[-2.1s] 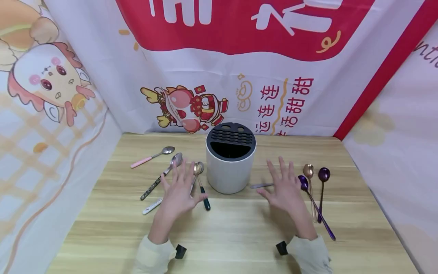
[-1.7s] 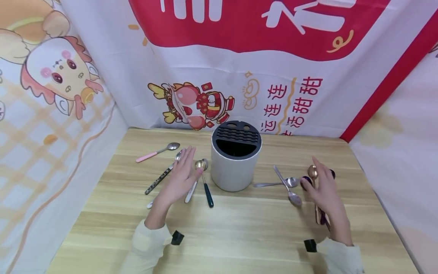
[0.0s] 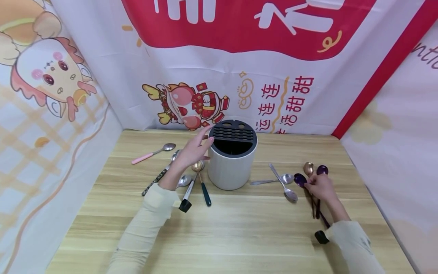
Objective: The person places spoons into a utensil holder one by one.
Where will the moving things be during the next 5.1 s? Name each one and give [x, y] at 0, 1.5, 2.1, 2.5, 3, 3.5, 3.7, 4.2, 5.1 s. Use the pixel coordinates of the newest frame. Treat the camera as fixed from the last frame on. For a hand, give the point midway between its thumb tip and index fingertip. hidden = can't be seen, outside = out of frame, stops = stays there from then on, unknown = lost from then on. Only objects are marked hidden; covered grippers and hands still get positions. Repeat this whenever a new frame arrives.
long purple spoon: [313, 202] [319, 198] [315, 191] [312, 188] [310, 183] [305, 175] [303, 172] [295, 163] [290, 155]
right hand: [302, 185] [316, 175] [316, 168] [313, 165] [312, 160] [308, 152] [307, 149] [298, 141] [295, 131]

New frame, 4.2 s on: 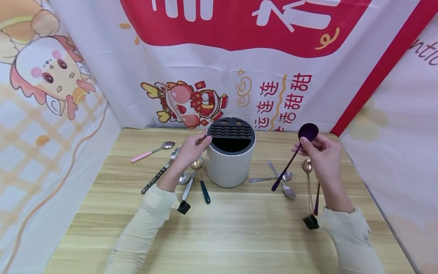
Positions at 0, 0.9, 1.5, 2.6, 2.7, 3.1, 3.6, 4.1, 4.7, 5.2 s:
long purple spoon: [292, 159] [286, 151] [284, 141] [282, 122] [281, 121] [278, 118] [268, 122] [258, 128] [253, 134] [252, 131]
right hand: [295, 138] [292, 128] [291, 119] [292, 103] [292, 101] [287, 101] [277, 103] [263, 109] [253, 118] [249, 126]

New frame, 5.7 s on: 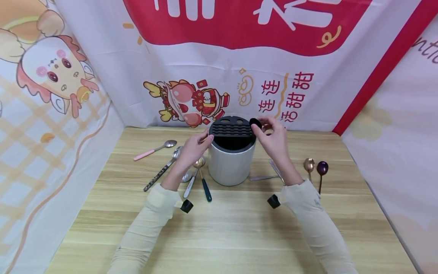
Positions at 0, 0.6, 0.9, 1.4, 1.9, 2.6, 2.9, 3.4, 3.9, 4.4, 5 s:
long rose-gold spoon: [311, 180] [311, 180] [311, 180] [311, 180] [311, 180] [308, 181] [308, 185] [313, 193] [323, 196] [317, 185] hidden
right hand: [251, 123] [275, 134] [289, 142] [307, 147] [307, 153] [303, 160] [303, 164] [309, 159] [315, 161] [315, 155] [313, 148]

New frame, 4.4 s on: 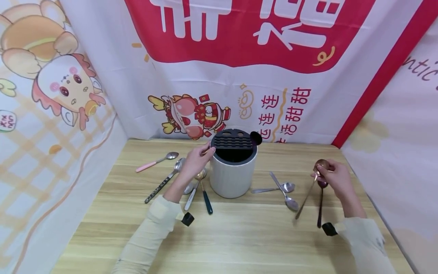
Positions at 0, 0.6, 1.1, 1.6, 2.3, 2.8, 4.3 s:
long rose-gold spoon: [310, 190] [305, 182] [303, 176] [302, 170] [298, 167] [295, 161] [288, 146]
right hand: [314, 166] [312, 159] [313, 154] [313, 148] [309, 142] [307, 136] [303, 120]

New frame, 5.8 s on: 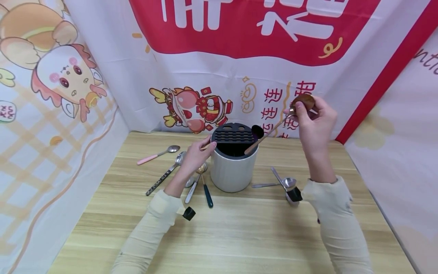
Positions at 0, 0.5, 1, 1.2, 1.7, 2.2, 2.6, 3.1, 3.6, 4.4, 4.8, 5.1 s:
long rose-gold spoon: [277, 126] [269, 128] [263, 132] [261, 135] [257, 138] [255, 140] stops
right hand: [294, 98] [282, 102] [270, 110] [265, 114] [256, 122] [252, 128] [255, 127] [267, 128] [281, 135] [310, 152] [317, 161] [320, 165]

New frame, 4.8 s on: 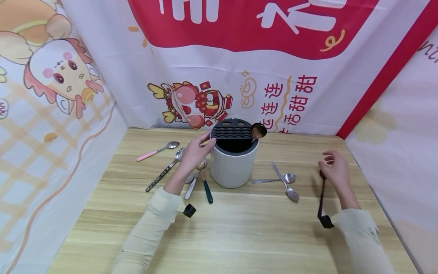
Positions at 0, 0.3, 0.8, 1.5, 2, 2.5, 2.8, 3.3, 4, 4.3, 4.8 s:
long purple spoon: [322, 193] [322, 193] [323, 191] [319, 191] [321, 190] [320, 190] [320, 190] [322, 189] [320, 184] [318, 182] [315, 178]
right hand: [318, 157] [321, 161] [323, 171] [324, 173] [328, 173] [326, 172] [328, 170] [328, 166] [327, 160] [326, 158] [323, 153]

